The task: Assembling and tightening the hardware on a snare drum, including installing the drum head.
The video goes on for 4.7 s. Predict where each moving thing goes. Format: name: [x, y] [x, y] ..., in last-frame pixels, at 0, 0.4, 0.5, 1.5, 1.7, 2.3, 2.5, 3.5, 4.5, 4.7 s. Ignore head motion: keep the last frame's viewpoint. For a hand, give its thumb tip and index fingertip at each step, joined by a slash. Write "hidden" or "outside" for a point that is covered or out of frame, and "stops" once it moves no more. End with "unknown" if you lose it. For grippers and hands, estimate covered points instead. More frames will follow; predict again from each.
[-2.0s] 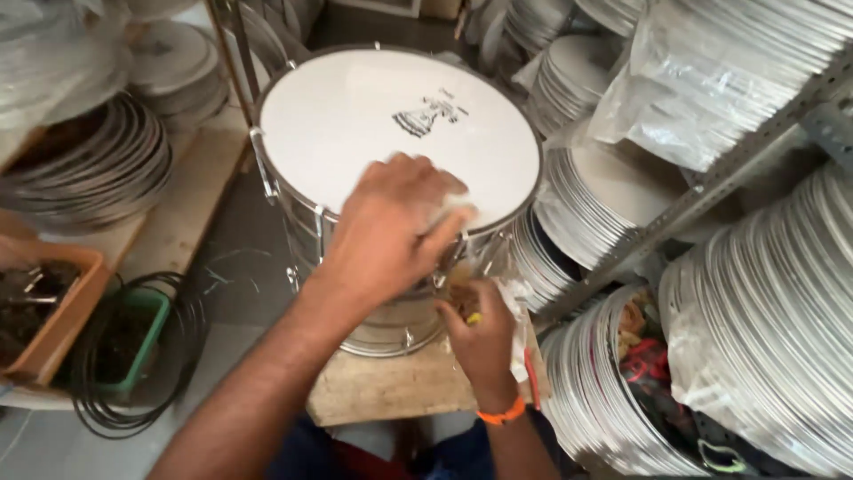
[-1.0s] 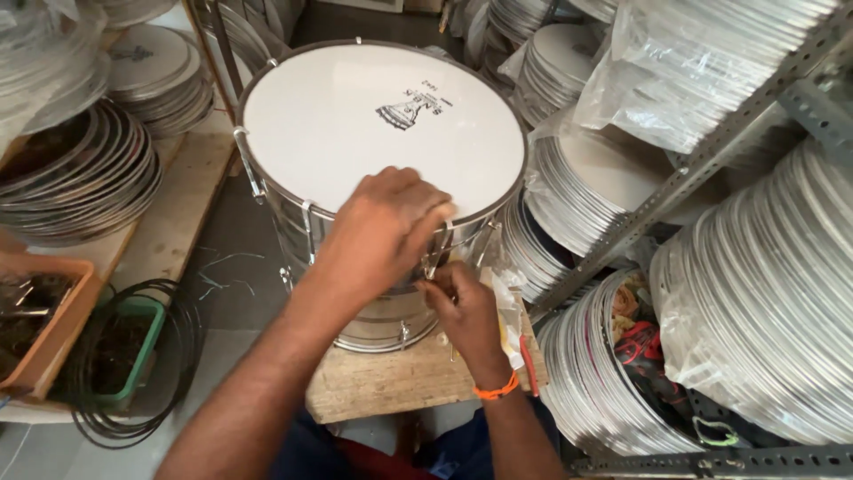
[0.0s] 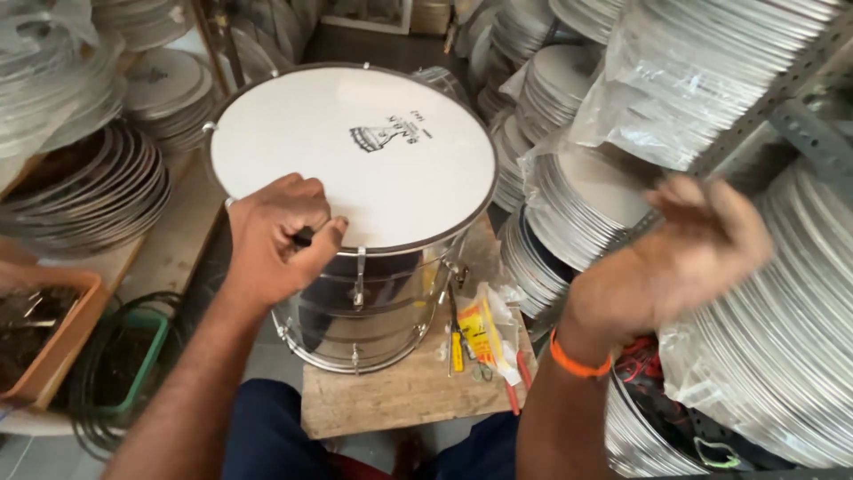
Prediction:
left hand: [335, 220]/[300, 237] [199, 170]/[166, 143] [222, 178]/[209, 150] [447, 251]/[448, 246] [449, 248]/[451, 242] [452, 248]/[452, 242] [450, 250]/[450, 241] [294, 248]/[306, 231] [426, 267]/[399, 277] [404, 260]/[393, 248]
right hand: [672, 231]/[680, 182] [486, 140]/[487, 154] [481, 154]/[483, 170] [530, 161]/[540, 139] [485, 236]/[483, 207] [479, 231]/[487, 209] [481, 231]/[485, 208] [409, 311]/[418, 307] [422, 286]/[429, 281] [419, 286]/[427, 280]

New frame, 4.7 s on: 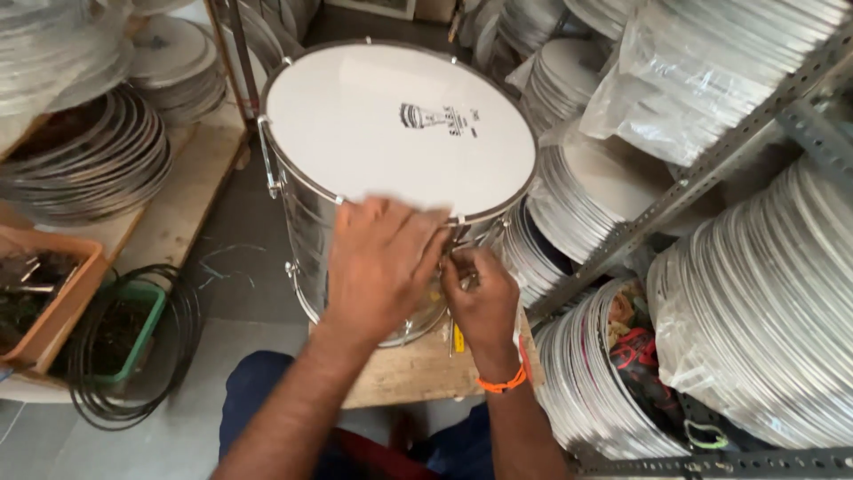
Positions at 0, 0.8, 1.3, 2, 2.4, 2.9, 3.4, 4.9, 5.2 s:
chrome drum with white head: [397, 184] [385, 168] [386, 168] [388, 167] [392, 169] [391, 176] [392, 175] stops
left hand: [448, 226]/[438, 213] [449, 223]/[465, 207] [453, 224]/[462, 206] [458, 246]/[467, 202] [455, 248]/[465, 202] [445, 232]/[466, 199] [446, 227]/[464, 198] [452, 242]/[471, 199] [451, 234]/[470, 200]
right hand: [445, 259]/[454, 253] [422, 289]/[517, 223] [459, 261]/[557, 206] [467, 258]/[573, 206] [470, 261]/[526, 231] [441, 271]/[452, 268] stops

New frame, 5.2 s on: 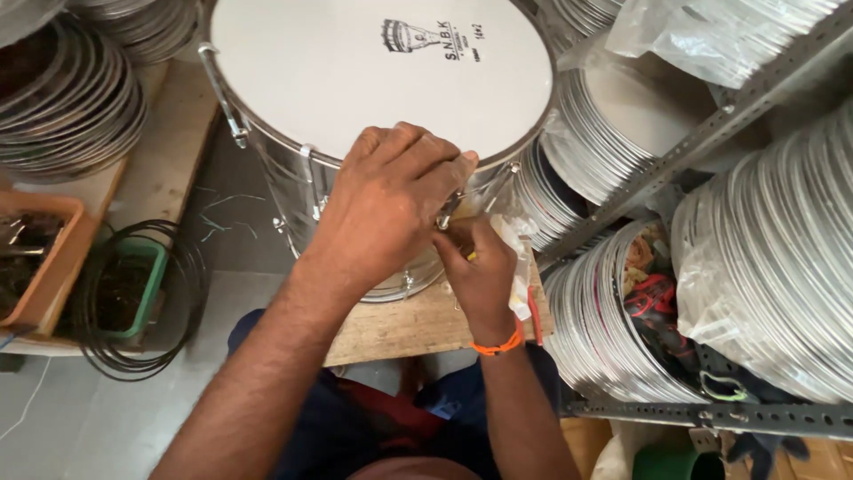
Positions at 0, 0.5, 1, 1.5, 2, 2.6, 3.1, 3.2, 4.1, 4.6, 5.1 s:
chrome drum with white head: [378, 128] [374, 126] [371, 128] [368, 134] [362, 133] [370, 138] [383, 123] [393, 126] [390, 124] [385, 132] [363, 173]
left hand: [444, 199]/[466, 157] [447, 201]/[464, 156] [440, 196]/[462, 155] [379, 178]/[352, 118] [307, 146]/[219, 100] [211, 71]/[223, 25] [418, 170]/[419, 137] [454, 189]/[455, 165] [468, 198]/[452, 159] [478, 176]/[450, 163] [471, 184]/[450, 165]
right hand: [434, 235]/[451, 228] [438, 236]/[447, 227] [435, 231]/[448, 230] [518, 183]/[502, 195] [537, 68]/[534, 93] [520, 144]/[507, 171] [432, 263]/[457, 243] [432, 258]/[453, 247] [457, 222]/[471, 204] [463, 205]/[471, 196] [463, 191]/[476, 198]

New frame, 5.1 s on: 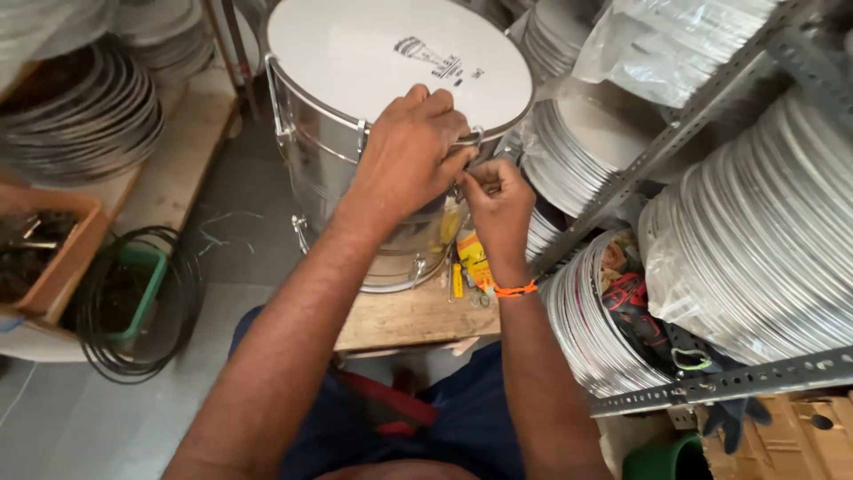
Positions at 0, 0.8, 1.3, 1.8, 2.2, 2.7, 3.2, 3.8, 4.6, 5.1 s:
chrome drum with white head: [393, 127] [394, 156] [395, 156] [397, 151] [389, 140] [391, 128] [417, 96] [419, 97] [419, 108] [428, 61]
left hand: [471, 154]/[454, 138] [470, 139]/[454, 125] [466, 140]/[482, 110] [469, 128]/[479, 115] [476, 125]/[473, 121] [480, 127]/[469, 116] [481, 134]/[468, 126] stops
right hand: [460, 174]/[471, 180] [462, 162]/[472, 172] [463, 161]/[473, 166] [461, 168]/[473, 169] [458, 206]/[475, 189] [465, 198]/[558, 135] [447, 212]/[542, 138] [470, 197]/[563, 131] [465, 195]/[554, 134] [471, 203]/[541, 149]

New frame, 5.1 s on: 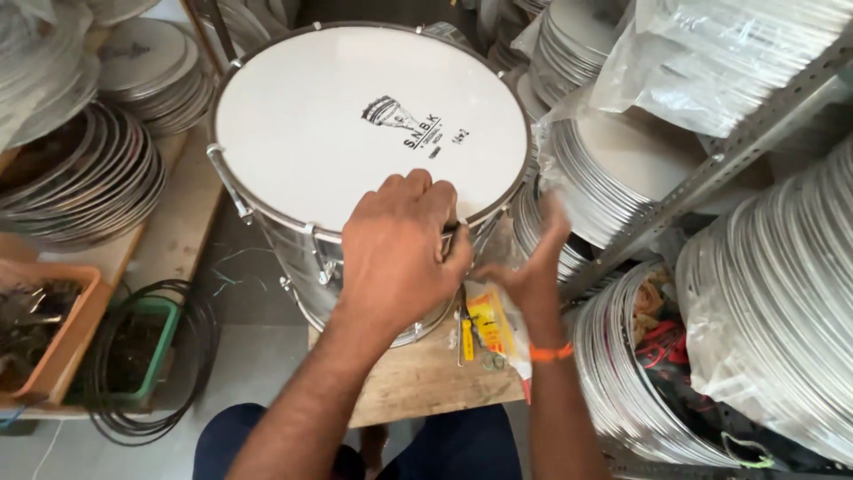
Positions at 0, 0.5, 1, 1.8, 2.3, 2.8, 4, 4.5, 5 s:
chrome drum with white head: [371, 176] [361, 202] [360, 216] [356, 219] [358, 204] [370, 203] stops
left hand: [463, 230]/[443, 218] [457, 233]/[440, 222] [461, 229]/[442, 224] [473, 231]/[442, 218] [472, 227]/[443, 216] [444, 246]/[446, 225] [449, 237]/[465, 211] [453, 245]/[466, 206] [450, 234]/[464, 208]
right hand: [468, 276]/[548, 205] [440, 286]/[453, 281] [441, 281]/[454, 279] [439, 290]/[451, 278] [450, 277]/[456, 276] stops

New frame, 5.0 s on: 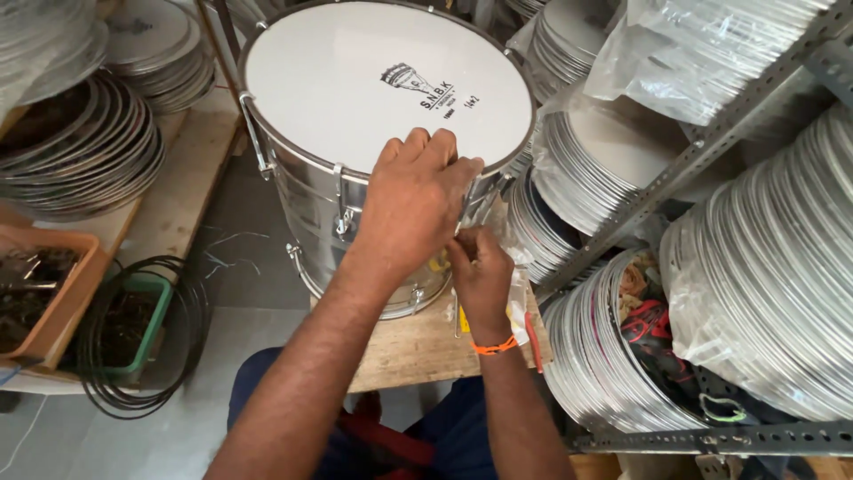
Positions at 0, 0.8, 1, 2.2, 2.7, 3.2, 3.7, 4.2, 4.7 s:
left hand: [461, 184]/[474, 162] [338, 193]/[260, 145] [361, 199]/[274, 162] [447, 200]/[441, 185] [443, 201]/[451, 177] [464, 193]/[477, 172] [463, 188]/[481, 152] [459, 192]/[478, 171] [485, 177]/[462, 168]
right hand: [449, 238]/[459, 237] [553, 78]/[537, 109] [517, 96]/[511, 117] [430, 276]/[449, 259] [445, 235]/[453, 237] [453, 227]/[460, 226] [453, 216]/[469, 221] [453, 223]/[466, 225] [457, 223]/[468, 225]

